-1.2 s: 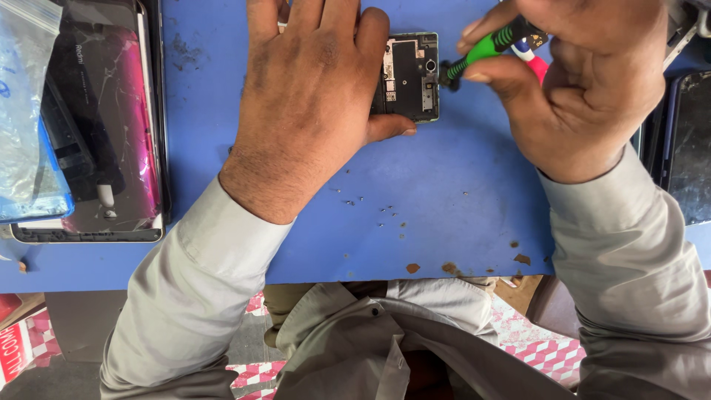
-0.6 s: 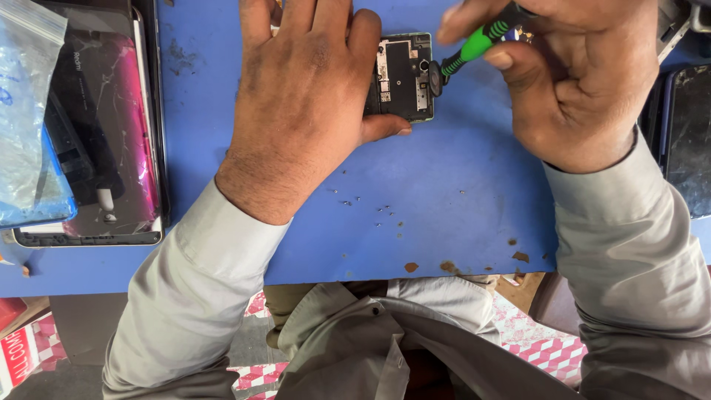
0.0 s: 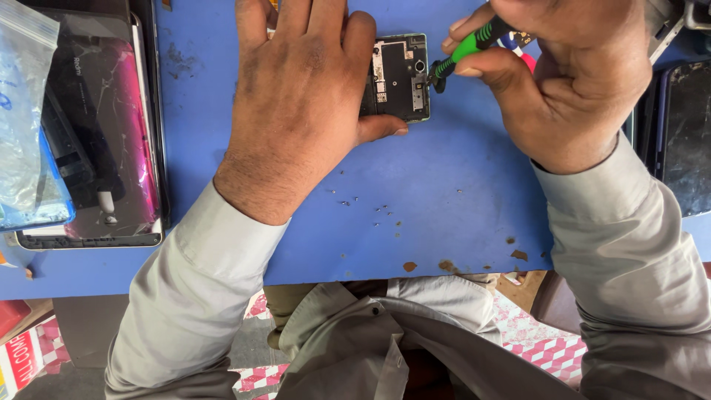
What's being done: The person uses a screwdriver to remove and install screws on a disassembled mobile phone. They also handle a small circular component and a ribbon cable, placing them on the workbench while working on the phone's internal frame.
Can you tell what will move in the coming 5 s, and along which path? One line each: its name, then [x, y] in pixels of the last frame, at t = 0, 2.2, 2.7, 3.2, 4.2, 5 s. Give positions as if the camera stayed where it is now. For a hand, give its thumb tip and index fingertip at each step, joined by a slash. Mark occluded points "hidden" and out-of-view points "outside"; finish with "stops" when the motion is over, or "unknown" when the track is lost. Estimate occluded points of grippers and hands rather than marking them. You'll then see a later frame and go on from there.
green and black screwdriver with round magnet attached: [473, 43] [455, 90] [390, 138] [466, 71] outside outside
right hand: [469, 51]/[502, 9] [462, 85]/outside [400, 138]/[408, 73] [474, 68]/outside outside outside

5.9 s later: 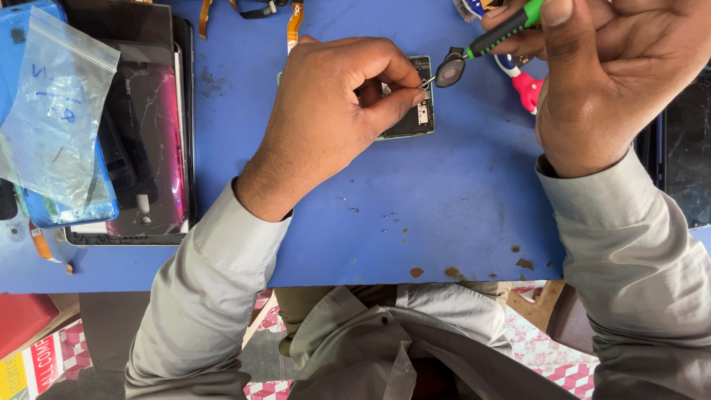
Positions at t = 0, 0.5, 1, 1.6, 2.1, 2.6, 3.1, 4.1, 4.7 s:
green and black screwdriver with round magnet attached: [526, 16] [524, 19] [515, 31] [499, 29] [482, 34] [479, 38] [476, 40] [465, 40] [456, 43]
left hand: [421, 96]/[406, 86] [423, 93]/[403, 85] [428, 94]/[405, 84] [376, 79]/[372, 48] [395, 119]/[383, 76] [400, 123]/[388, 77] [400, 123]/[387, 76] [396, 126]/[385, 78] [394, 127]/[379, 84]
right hand: [567, 3]/outside [561, 22]/outside [557, 18]/[536, 23] [560, 16]/[576, 3] [537, 31]/outside [535, 44]/[585, 1] [528, 36]/[571, 2] [490, 35]/outside [484, 31]/[526, 0]

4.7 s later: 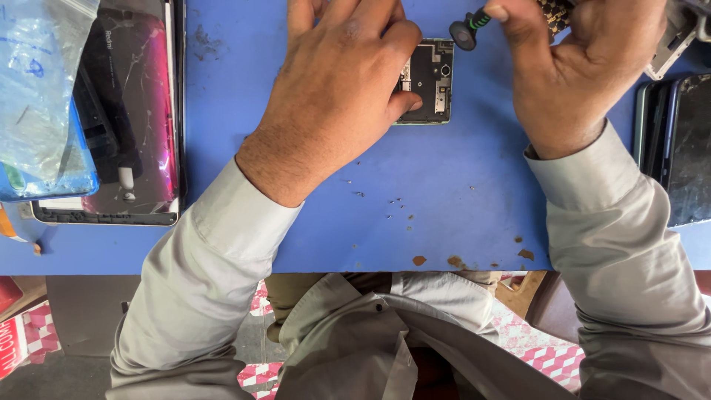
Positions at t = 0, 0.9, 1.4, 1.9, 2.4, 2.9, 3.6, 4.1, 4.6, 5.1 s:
green and black screwdriver with round magnet attached: [482, 17] [492, 5] outside outside [489, 10] [492, 12] [489, 12] [481, 21] [484, 19] [487, 17]
right hand: [513, 5]/outside [518, 12]/outside [524, 1]/outside outside [529, 10]/outside [528, 3]/outside [528, 22]/outside [514, 20]/outside [515, 16]/outside [536, 24]/outside

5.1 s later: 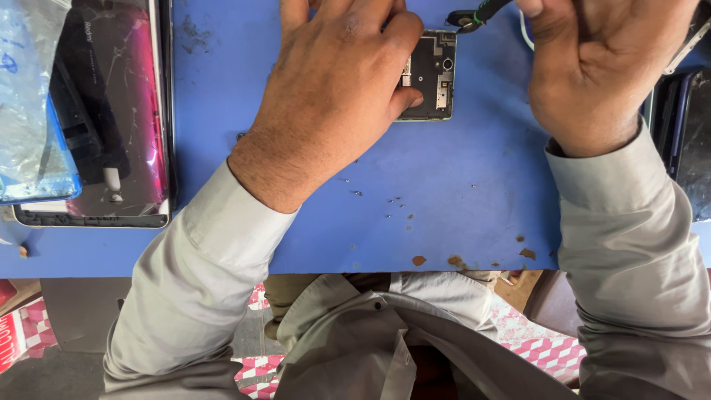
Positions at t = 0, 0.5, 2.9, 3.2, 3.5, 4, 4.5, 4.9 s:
green and black screwdriver with round magnet attached: [492, 7] [494, 6] [429, 124] [563, 3] [531, 1] stops
right hand: [543, 15]/outside outside [439, 121]/[481, 39] [565, 21]/outside outside outside/[575, 26] outside/[574, 27] outside/[571, 20]

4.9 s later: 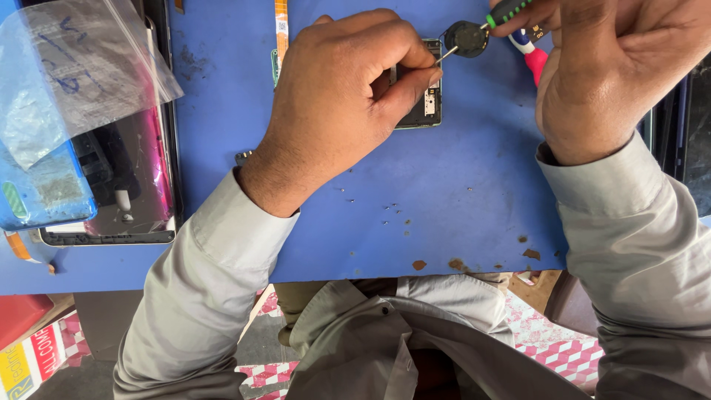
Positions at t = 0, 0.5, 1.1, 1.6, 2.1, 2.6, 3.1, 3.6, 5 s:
green and black screwdriver with round magnet attached: [509, 9] [512, 8] [522, 6] [520, 10] [519, 13] [528, 15] [550, 22] outside outside
left hand: [431, 79]/[412, 76] [432, 72]/[408, 72] [430, 67]/[418, 59] [433, 67]/[421, 58] [429, 69]/[416, 64] [433, 77]/[417, 68] [366, 3]/[356, 21] [414, 308]/[467, 321] [435, 153]/[435, 106]
right hand: outside/[551, 20] outside/[551, 4] outside/[553, 16] outside/[551, 22] [596, 1]/[545, 11] outside/[536, 27] outside/[568, 30] outside [538, 18]/outside

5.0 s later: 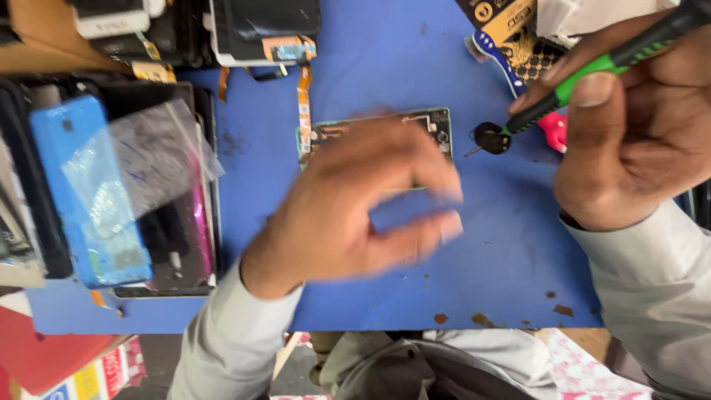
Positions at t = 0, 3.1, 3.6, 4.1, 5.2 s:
green and black screwdriver with round magnet attached: [584, 80] [501, 142] [496, 142] [494, 142] [501, 139]
right hand: [548, 105]/[595, 49] [482, 169]/[500, 134] [505, 167]/[513, 139] [535, 149]/[534, 128] [529, 166]/[529, 140]

